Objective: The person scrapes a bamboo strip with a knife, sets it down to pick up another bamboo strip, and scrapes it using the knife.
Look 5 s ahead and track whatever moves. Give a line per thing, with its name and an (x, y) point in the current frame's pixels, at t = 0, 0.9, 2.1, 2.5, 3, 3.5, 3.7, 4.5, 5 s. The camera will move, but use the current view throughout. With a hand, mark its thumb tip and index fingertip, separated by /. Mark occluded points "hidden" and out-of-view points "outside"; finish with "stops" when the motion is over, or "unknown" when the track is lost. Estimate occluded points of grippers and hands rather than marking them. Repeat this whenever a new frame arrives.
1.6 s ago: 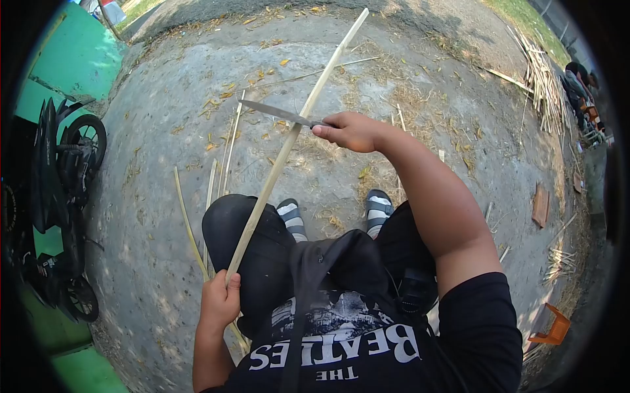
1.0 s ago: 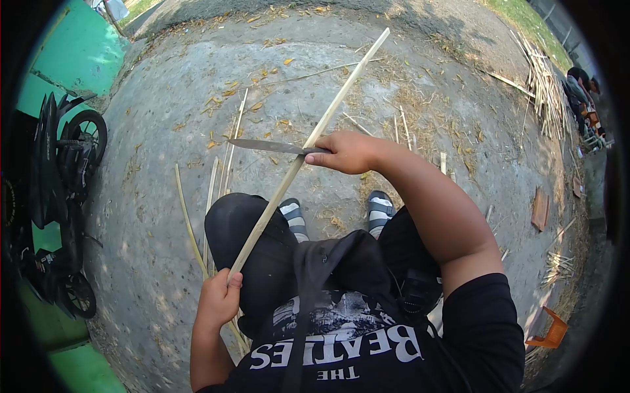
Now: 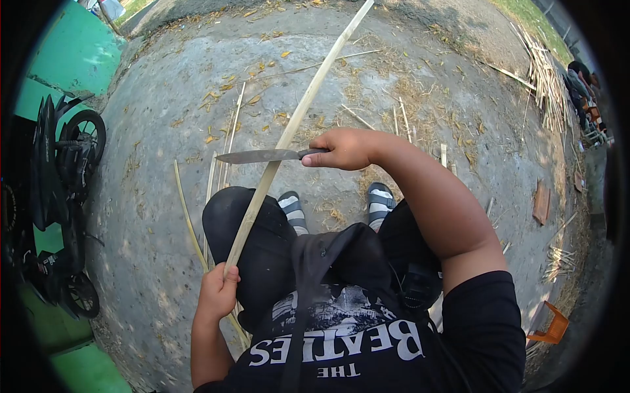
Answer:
long pale bamboo strip: (287, 136) (280, 132) (274, 134) (271, 134) (270, 135) (272, 136) (268, 137) (276, 130) (270, 128)
knife with black handle: (279, 155) (280, 136) (280, 154) (273, 166) (264, 178) (258, 184) (265, 158) (268, 154) (262, 180)
left hand: (234, 267)/(235, 282) (234, 266)/(236, 281) (234, 265)/(234, 280) (233, 263)/(235, 277) (232, 264)/(234, 279) (233, 264)/(235, 279) (231, 264)/(234, 281) (233, 258)/(236, 273) (236, 256)/(236, 269)
right hand: (302, 161)/(317, 158) (305, 149)/(319, 150) (300, 163)/(315, 157) (294, 171)/(310, 163) (286, 181)/(306, 171) (285, 194)/(300, 181) (288, 169)/(301, 161) (291, 163)/(310, 158) (285, 182)/(302, 174)

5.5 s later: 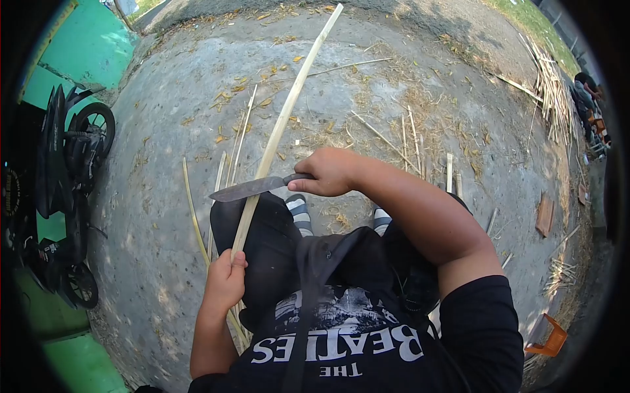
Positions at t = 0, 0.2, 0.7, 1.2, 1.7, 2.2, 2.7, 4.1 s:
long pale bamboo strip: (278, 131) (277, 129) (277, 130) (270, 130) (272, 133) (271, 130) (273, 130) (265, 132)
knife with black handle: (267, 184) (257, 205) (258, 198) (259, 189) (263, 188) (258, 191) (260, 188) (251, 205)
right hand: (290, 190)/(306, 181) (284, 209)/(301, 195) (284, 202)/(300, 188) (284, 197)/(301, 185) (287, 192)/(306, 181) (283, 198)/(302, 186) (283, 193)/(300, 182) (277, 211)/(295, 198)

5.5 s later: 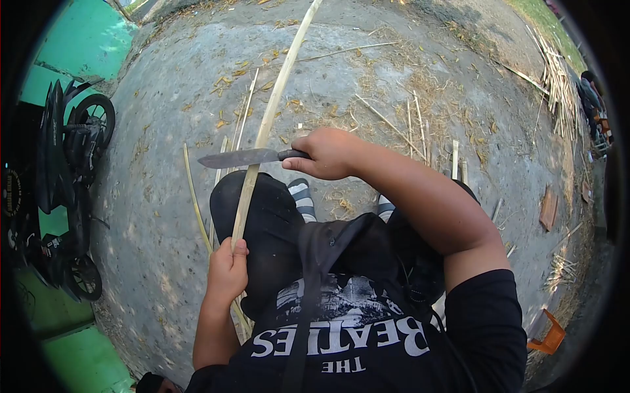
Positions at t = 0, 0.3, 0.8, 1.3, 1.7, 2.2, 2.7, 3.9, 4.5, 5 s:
long pale bamboo strip: (268, 117) (276, 117) (271, 116) (276, 113) (269, 114) (266, 116) (275, 116) (283, 115) (277, 111) (283, 110)
knife with black handle: (260, 156) (277, 131) (261, 156) (277, 134) (278, 138) (262, 152) (296, 101) (296, 103) (266, 148) (297, 91)
right hand: (285, 166)/(304, 159) (295, 142)/(313, 144) (291, 159)/(311, 154) (297, 145)/(317, 144) (300, 148)/(319, 147) (289, 161)/(309, 155) (310, 118)/(330, 124) (313, 119)/(333, 127) (300, 158)/(309, 146) (319, 111)/(335, 112)

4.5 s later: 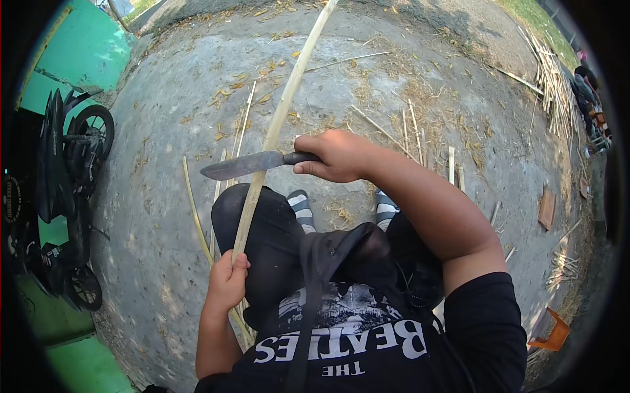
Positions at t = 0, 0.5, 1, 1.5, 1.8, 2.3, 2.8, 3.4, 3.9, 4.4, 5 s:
long pale bamboo strip: (276, 125) (281, 124) (284, 122) (286, 125) (283, 122) (277, 119) (281, 121) (282, 125) (287, 113) (319, 120) (333, 115)
knife with black handle: (266, 161) (294, 105) (301, 107) (277, 144) (285, 128) (292, 117) (277, 147) (289, 113) (314, 91) (339, 57) (355, 54)
left hand: (242, 253)/(244, 268) (244, 253)/(245, 267) (244, 253)/(244, 267) (246, 254)/(243, 268) (245, 253)/(242, 268) (244, 258)/(242, 268) (244, 253)/(243, 265) (248, 254)/(244, 266) (241, 257)/(241, 269) (258, 275)/(245, 281) (255, 290)/(238, 282)
right hand: (298, 171)/(307, 159) (316, 124)/(332, 125) (319, 123)/(336, 127) (304, 156)/(322, 153) (308, 139)/(325, 139) (316, 130)/(333, 132) (299, 158)/(320, 153) (312, 129)/(329, 135) (329, 108)/(341, 121) (328, 99)/(336, 105) (334, 101)/(342, 104)

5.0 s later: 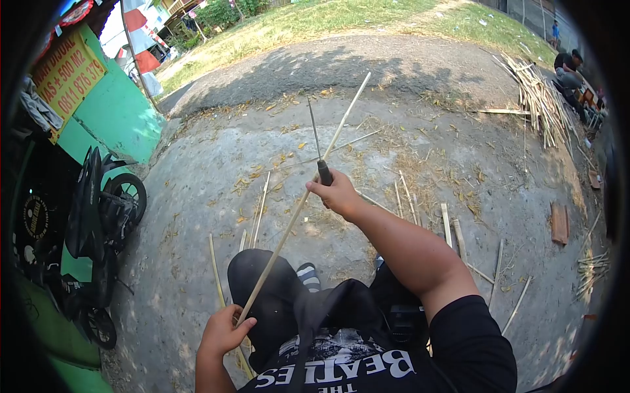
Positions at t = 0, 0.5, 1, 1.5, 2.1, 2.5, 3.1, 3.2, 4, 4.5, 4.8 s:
knife with black handle: (318, 148) (314, 148) (306, 153) (309, 150) (309, 150) (309, 149) (305, 147) stops
left hand: (254, 321)/(242, 316) (277, 273)/(245, 239) (292, 266)/(265, 235) (290, 262)/(274, 232) (293, 261)/(278, 231) (283, 257)/(277, 232) (282, 257)/(277, 243) (285, 258)/(280, 243) (296, 264)/(271, 227) (283, 263)/(266, 224) (282, 264)/(276, 226)

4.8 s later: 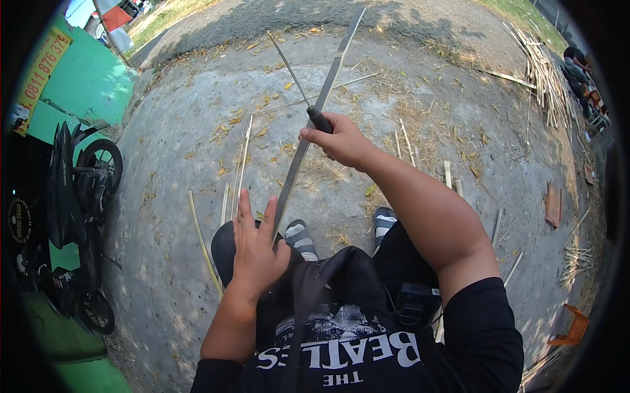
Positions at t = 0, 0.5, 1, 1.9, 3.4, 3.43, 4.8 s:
long pale bamboo strip: (306, 138) (298, 137) (261, 160) (274, 174) (266, 170) (266, 170) (272, 173)
knife with black handle: (301, 90) (293, 95) (253, 184) (274, 152) (266, 179) (265, 180) (278, 148)
left hand: (277, 241)/(268, 195) (278, 234)/(275, 224) (268, 231)/(261, 234) (283, 252)/(272, 243) stops
right hand: (300, 132)/(310, 137) (295, 136)/(307, 137) (283, 189)/(297, 180) (293, 165)/(313, 160) (286, 188)/(307, 176) (286, 188)/(307, 176) (294, 170)/(316, 164)

